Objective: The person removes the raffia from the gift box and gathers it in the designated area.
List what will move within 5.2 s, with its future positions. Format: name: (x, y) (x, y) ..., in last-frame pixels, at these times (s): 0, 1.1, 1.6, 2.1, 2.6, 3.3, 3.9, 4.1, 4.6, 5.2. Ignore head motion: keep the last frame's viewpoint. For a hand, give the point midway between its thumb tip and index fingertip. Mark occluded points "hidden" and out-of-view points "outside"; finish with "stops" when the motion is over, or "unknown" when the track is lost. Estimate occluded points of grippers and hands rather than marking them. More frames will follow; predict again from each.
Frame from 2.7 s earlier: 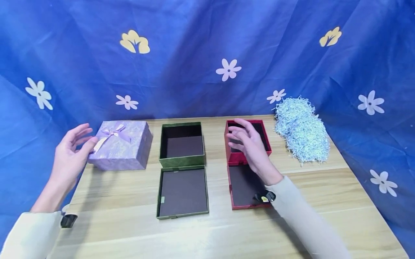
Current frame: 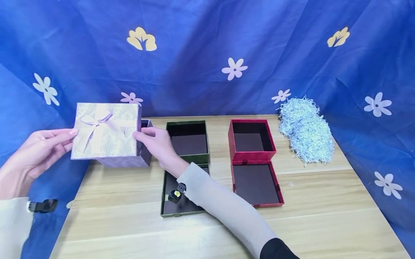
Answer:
purple gift box lid with bow: (106, 131) (88, 179) (106, 191) (114, 190) stops
bunch of light blue raffia: hidden (124, 141) (124, 141) (124, 141) (124, 141) (124, 141) (119, 141) (119, 141) (119, 141) (110, 135)
right hand: (123, 132) (118, 170) (120, 191) (121, 193) (121, 159) (104, 132) (103, 141) (103, 141) (105, 141) (100, 124)

